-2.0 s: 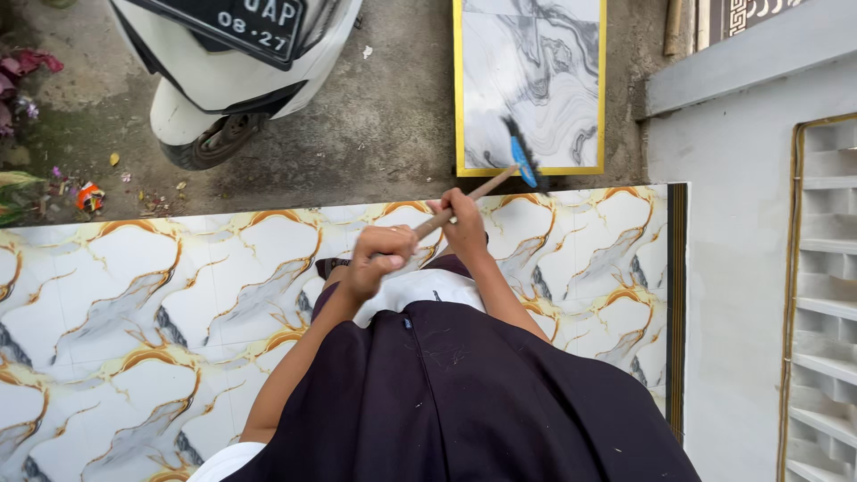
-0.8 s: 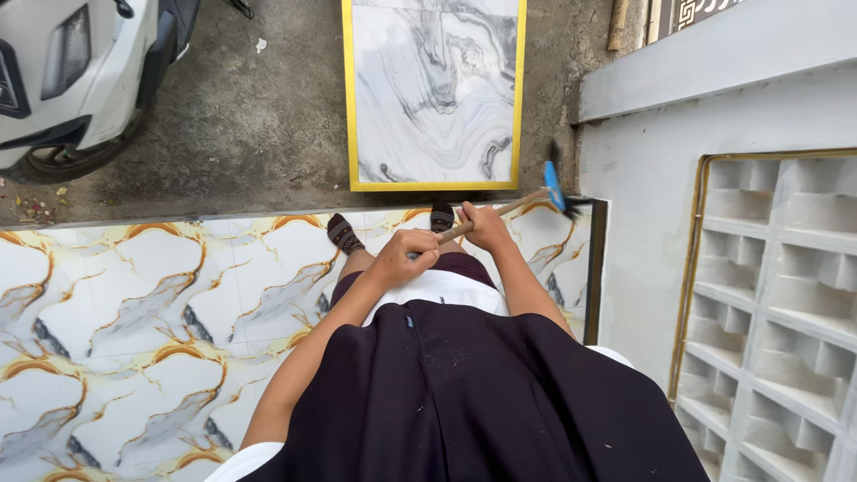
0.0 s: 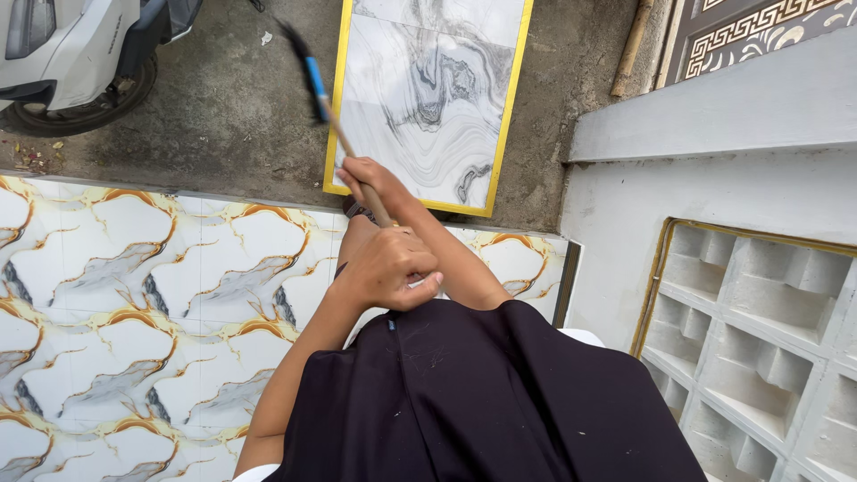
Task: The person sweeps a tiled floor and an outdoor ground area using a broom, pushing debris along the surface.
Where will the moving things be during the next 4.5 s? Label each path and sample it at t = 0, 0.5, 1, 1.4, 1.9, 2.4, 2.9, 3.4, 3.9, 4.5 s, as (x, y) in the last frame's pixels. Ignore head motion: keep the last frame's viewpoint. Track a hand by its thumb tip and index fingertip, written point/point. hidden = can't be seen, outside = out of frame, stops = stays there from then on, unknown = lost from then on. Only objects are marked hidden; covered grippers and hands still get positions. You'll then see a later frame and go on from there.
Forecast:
broom with blue head and black bristles: (345, 147) (485, 126) outside outside outside outside outside outside outside outside
left hand: (435, 279)/(409, 280) (438, 172)/(411, 183) (466, 0)/(429, 21) outside outside outside outside outside outside outside
right hand: (337, 173)/(355, 182) (442, 139)/(453, 146) outside outside outside outside outside outside outside outside

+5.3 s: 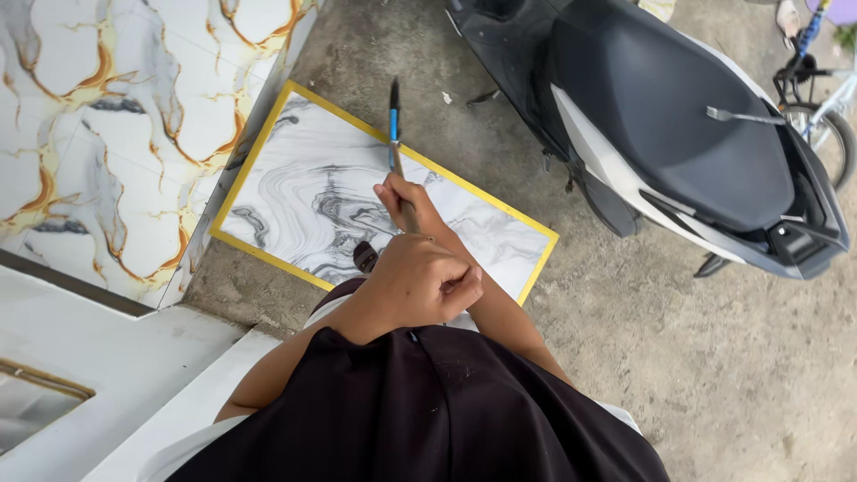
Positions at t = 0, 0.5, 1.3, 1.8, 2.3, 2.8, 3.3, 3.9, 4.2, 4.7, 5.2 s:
broom with blue head and black bristles: (398, 170) (180, 206) outside outside outside outside outside outside outside outside outside
left hand: (477, 273)/(447, 289) (289, 196)/(284, 224) outside outside outside outside outside outside outside outside outside
right hand: (375, 187)/(392, 199) (213, 230)/(226, 226) outside outside outside outside outside outside outside outside outside

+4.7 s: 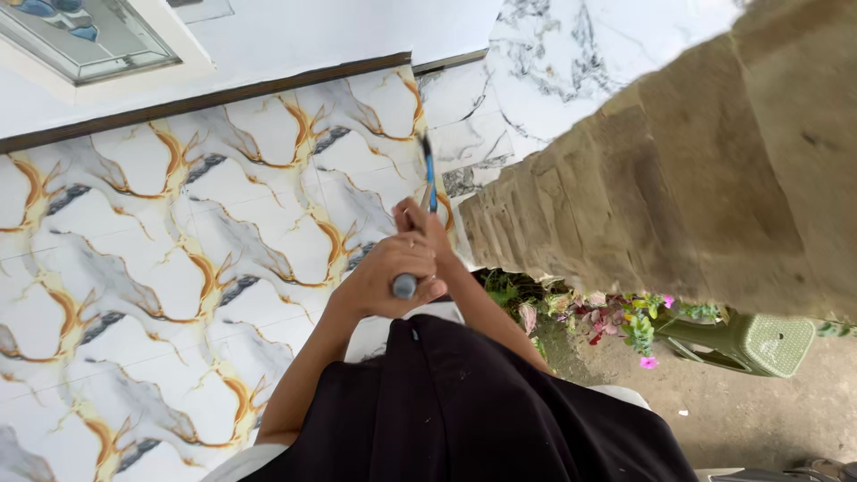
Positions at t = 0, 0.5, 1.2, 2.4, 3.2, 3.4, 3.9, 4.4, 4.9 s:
broom with blue head and black bristles: (431, 208) outside outside outside outside outside outside outside outside
left hand: (445, 285)/(406, 285) outside outside outside outside outside outside outside outside
right hand: (396, 215)/(402, 217) (456, 22)/(463, 4) outside outside outside outside outside outside outside

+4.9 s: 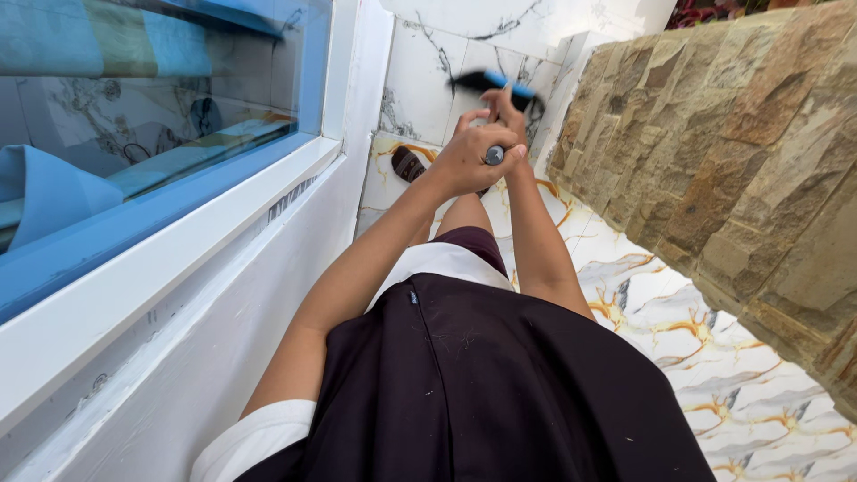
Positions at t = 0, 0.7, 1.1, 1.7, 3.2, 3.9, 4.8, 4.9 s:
broom with blue head and black bristles: (505, 94) (534, 85) (520, 150) (585, 67) outside outside outside outside
left hand: (523, 148)/(516, 153) (534, 146)/(523, 153) (555, 151)/(533, 164) (584, 181)/(558, 187) outside outside outside outside
right hand: (484, 113)/(487, 101) (508, 94)/(507, 85) (496, 136)/(506, 126) (553, 79)/(550, 89) outside outside outside outside

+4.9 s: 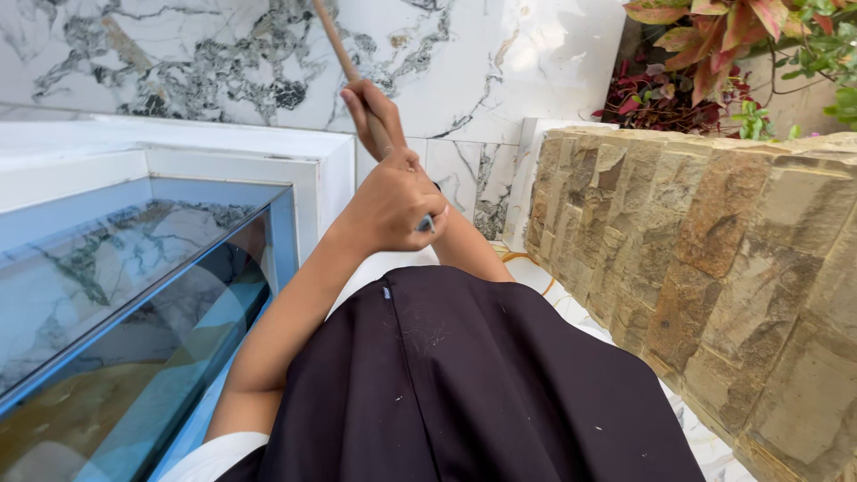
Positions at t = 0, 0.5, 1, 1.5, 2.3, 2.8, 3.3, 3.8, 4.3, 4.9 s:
broom with blue head and black bristles: (355, 80) (499, 63) outside outside outside outside outside outside outside outside
left hand: (446, 209)/(430, 214) (501, 109)/(488, 113) outside/(685, 8) outside/(675, 9) outside outside outside outside outside outside
right hand: (343, 91)/(346, 92) (458, 73)/(452, 57) (618, 27)/(628, 18) (582, 48)/(600, 31) outside outside outside outside outside outside

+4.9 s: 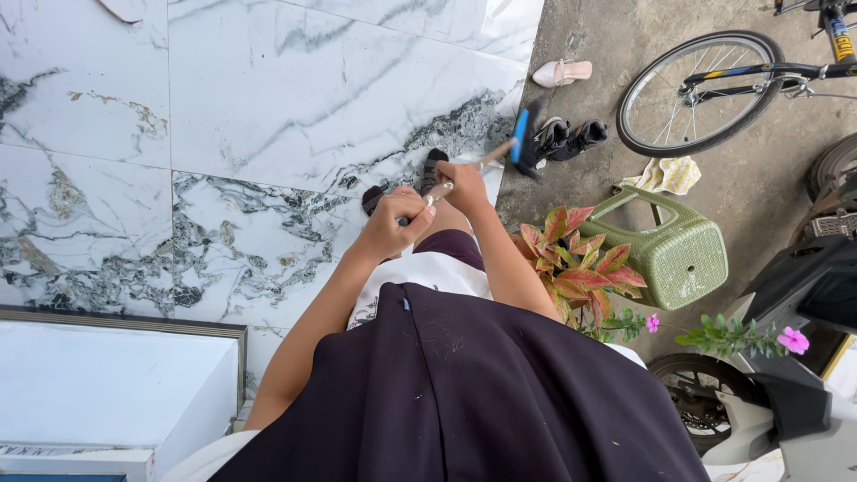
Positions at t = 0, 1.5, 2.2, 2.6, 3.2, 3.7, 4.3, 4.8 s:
broom with blue head and black bristles: (475, 166) outside outside outside outside outside outside outside
left hand: (433, 210)/(422, 223) outside outside outside outside outside outside outside
right hand: (437, 183)/(443, 179) outside outside outside outside outside outside outside

